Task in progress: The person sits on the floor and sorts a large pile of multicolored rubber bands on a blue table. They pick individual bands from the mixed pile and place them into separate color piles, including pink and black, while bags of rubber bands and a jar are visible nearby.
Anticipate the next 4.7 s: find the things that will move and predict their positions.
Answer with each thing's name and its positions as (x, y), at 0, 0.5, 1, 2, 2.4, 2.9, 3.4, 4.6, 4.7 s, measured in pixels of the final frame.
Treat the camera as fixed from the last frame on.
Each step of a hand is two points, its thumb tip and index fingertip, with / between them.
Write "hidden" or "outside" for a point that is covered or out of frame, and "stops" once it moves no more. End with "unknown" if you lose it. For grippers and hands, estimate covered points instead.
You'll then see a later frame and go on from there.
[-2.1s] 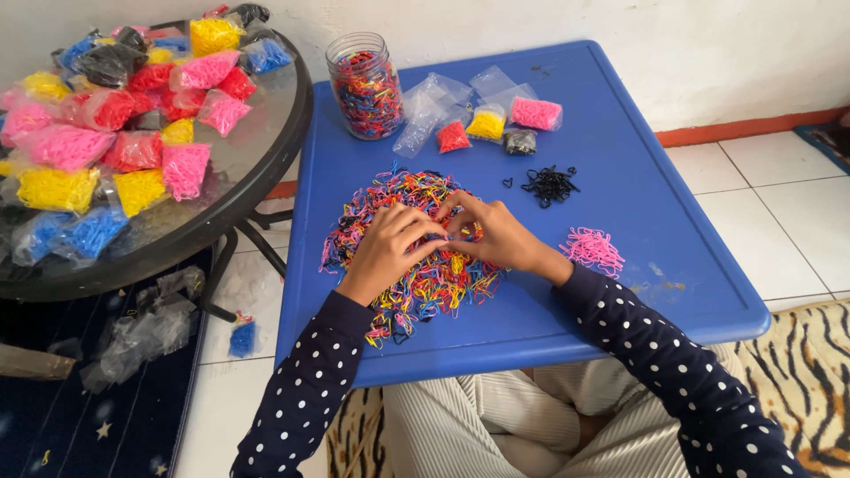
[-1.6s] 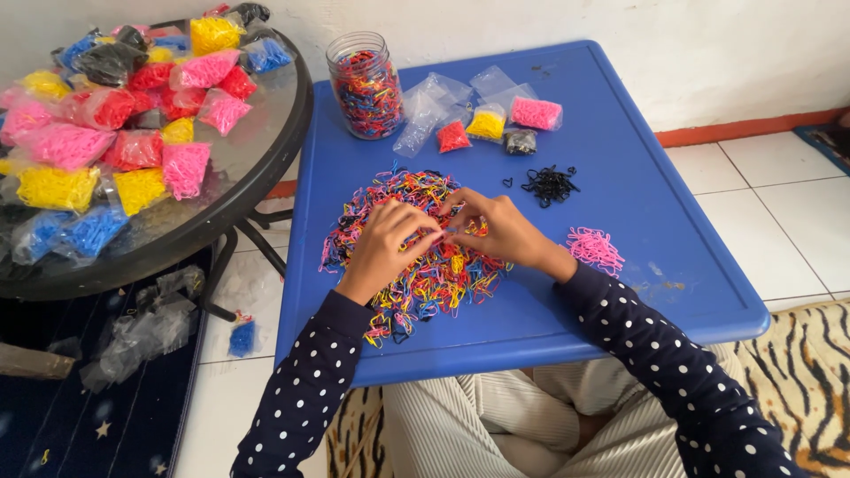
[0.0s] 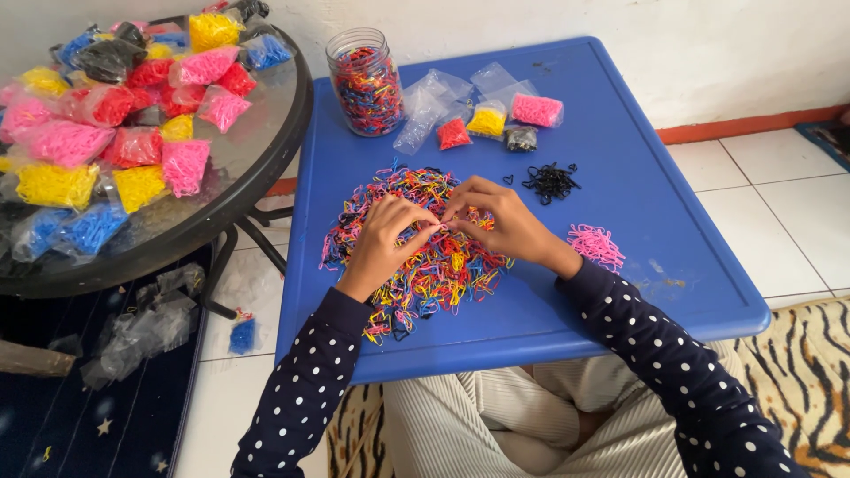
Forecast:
pink rubber band: (442, 224) (444, 230) (549, 203) hidden hidden hidden hidden hidden hidden
pink rubber band: hidden hidden hidden hidden (441, 226) (443, 221) (461, 215) hidden hidden
left hand: (435, 231)/(438, 224) (436, 230)/(439, 225) (431, 227)/(432, 219) (417, 211)/(417, 208) (437, 232)/(431, 220) (430, 227)/(429, 222) (432, 228)/(431, 221) (400, 220)/(394, 208) (401, 212)/(398, 200)
right hand: (446, 224)/(446, 218) (446, 233)/(446, 225) (552, 207)/(554, 200) (445, 246)/(449, 225) (449, 228)/(448, 216) (452, 235)/(456, 213) (463, 217)/(466, 210) stops

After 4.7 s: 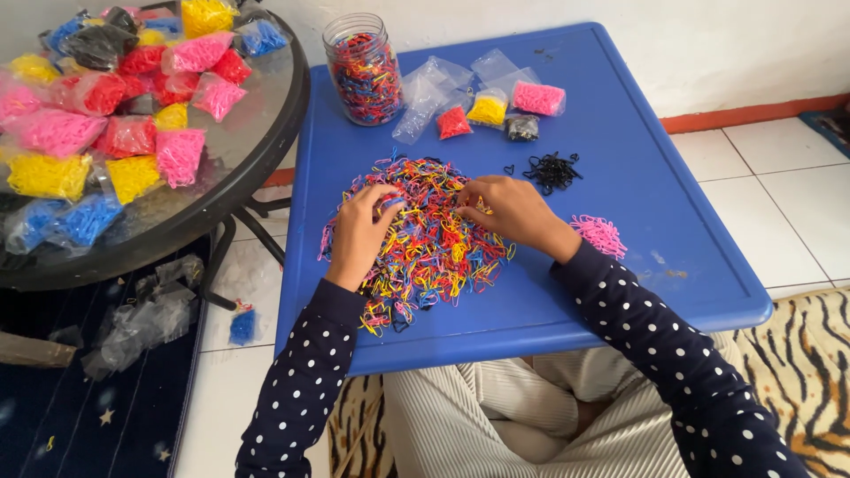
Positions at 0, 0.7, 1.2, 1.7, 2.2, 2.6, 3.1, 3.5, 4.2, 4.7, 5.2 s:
pink rubber band: hidden (423, 210) (436, 209) (436, 210) (439, 207) (446, 206) hidden hidden hidden hidden hidden
left hand: (401, 204)/(398, 192) (419, 209)/(412, 194) (423, 212)/(418, 195) (430, 219)/(428, 204) (435, 225)/(431, 207) (432, 223)/(428, 206) (426, 214)/(417, 206) (382, 184)/(379, 183) (384, 183)/(379, 186) (431, 219)/(425, 192) (426, 217)/(424, 209)
right hand: (460, 211)/(467, 204) (436, 224)/(443, 215) (445, 212)/(445, 206) (446, 210)/(443, 204) (444, 212)/(438, 197) (453, 210)/(450, 202) (607, 209)/(589, 208) (492, 215)/(492, 211) (431, 216)/(432, 207) (433, 219)/(427, 204) (430, 230)/(427, 213)

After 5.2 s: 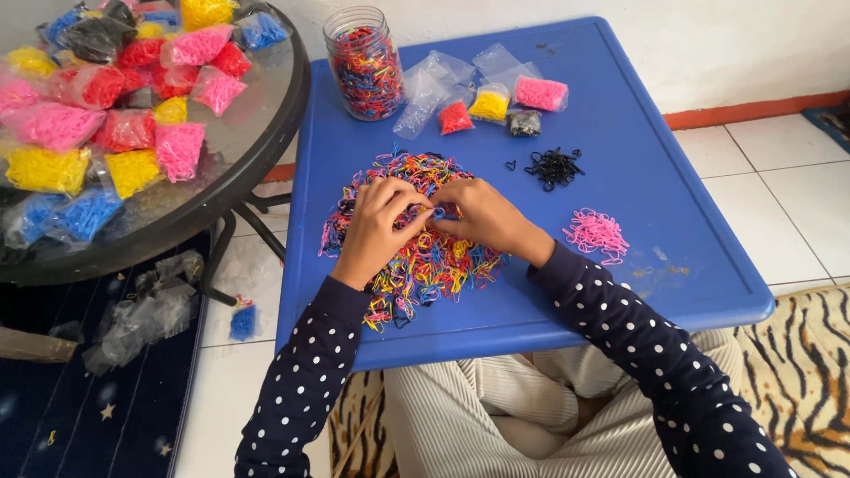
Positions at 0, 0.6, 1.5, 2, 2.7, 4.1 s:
pink rubber band: hidden (426, 200) (435, 203) (556, 191) hidden hidden
left hand: (429, 212)/(427, 204) (423, 203)/(420, 198) (425, 204)/(424, 199) (421, 202)/(423, 192) (357, 213)/(346, 204) (429, 216)/(416, 186)
right hand: (434, 225)/(430, 208) (427, 221)/(431, 182) (436, 205)/(440, 198) (557, 194)/(561, 182) (545, 196)/(544, 187) (436, 202)/(435, 196)

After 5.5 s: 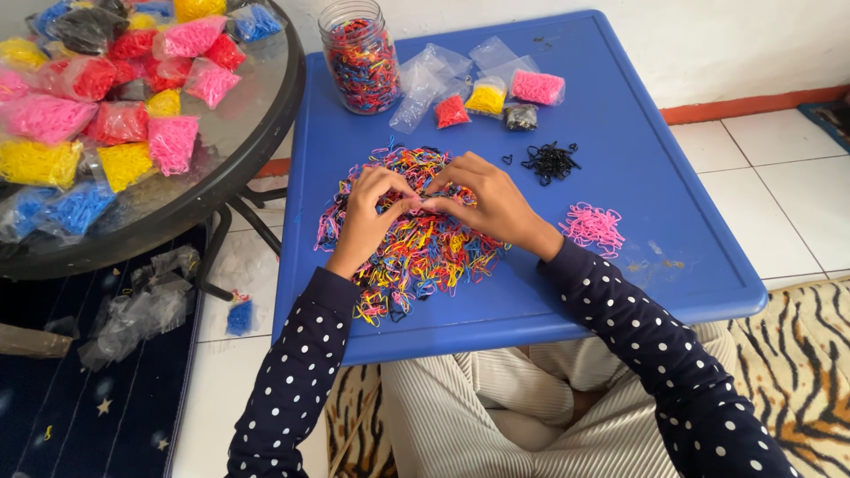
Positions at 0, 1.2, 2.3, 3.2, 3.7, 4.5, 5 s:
pink rubber band: (420, 203) (428, 194) (431, 202) (432, 203) (467, 184) hidden hidden
pink rubber band: hidden hidden hidden hidden (427, 200) (436, 207) (458, 201)
right hand: (425, 204)/(430, 193) (436, 196)/(437, 191) (435, 202)/(438, 196) (436, 204)/(439, 198) (467, 183)/(472, 181) (450, 209)/(452, 195) (474, 201)/(468, 196)

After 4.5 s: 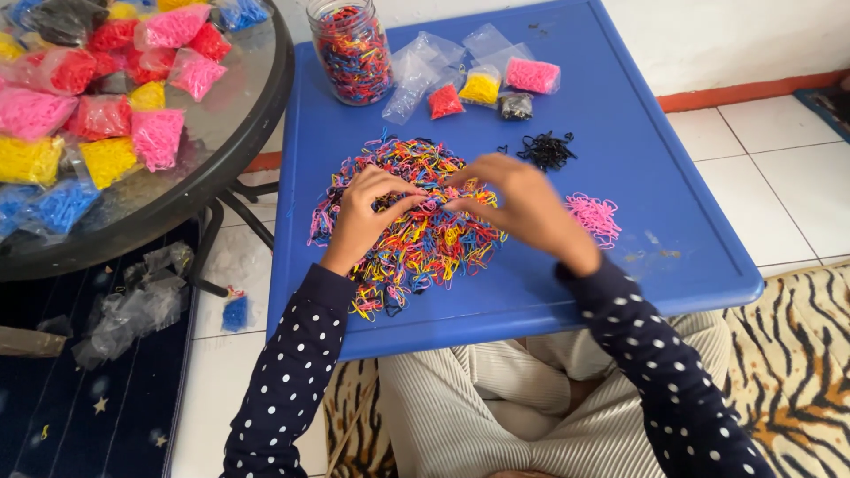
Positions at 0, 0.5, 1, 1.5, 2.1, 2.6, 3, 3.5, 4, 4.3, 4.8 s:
pink rubber band: (430, 199) (453, 192) hidden hidden hidden hidden hidden hidden hidden hidden hidden
left hand: (422, 198)/(421, 193) (422, 200)/(423, 194) (387, 172)/(385, 171) (354, 160)/(353, 159) (421, 202)/(420, 187) (415, 194)/(417, 187) (414, 194)/(415, 180) (399, 181)/(387, 186) (405, 199)/(402, 197) (404, 195)/(402, 194) (400, 186)/(399, 183)
right hand: (444, 202)/(446, 187) (469, 193)/(463, 188) (591, 174)/(578, 167) (422, 221)/(427, 204) (425, 208)/(431, 197) (430, 213)/(432, 196) (434, 192)/(439, 187) (596, 171)/(596, 161) (526, 168)/(531, 164) (546, 190)/(547, 179) (555, 192)/(548, 188)

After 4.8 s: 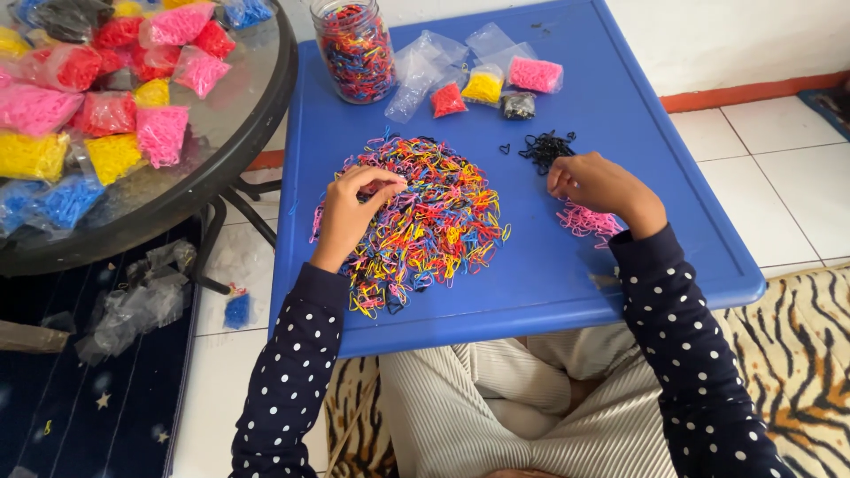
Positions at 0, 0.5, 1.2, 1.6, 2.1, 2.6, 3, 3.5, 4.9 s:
pink rubber band: (402, 183) (402, 180) (402, 179) (393, 178) (418, 187) (417, 188) (420, 181) (424, 177) (430, 186)
left hand: (405, 184)/(403, 181) (403, 185)/(402, 183) (405, 181)/(398, 179) (388, 175)/(385, 176) (412, 188)/(413, 178) (414, 197)/(410, 184) (415, 194)/(410, 183) (409, 199)/(405, 197) (400, 180)/(396, 175)
right hand: (560, 191)/(553, 187) (586, 185)/(573, 195) (532, 175)/(535, 174) (420, 193)/(423, 188) (422, 190)/(421, 186) (425, 186)/(420, 183) (434, 187)/(427, 176) (433, 175)/(430, 171) (432, 189)/(427, 181)

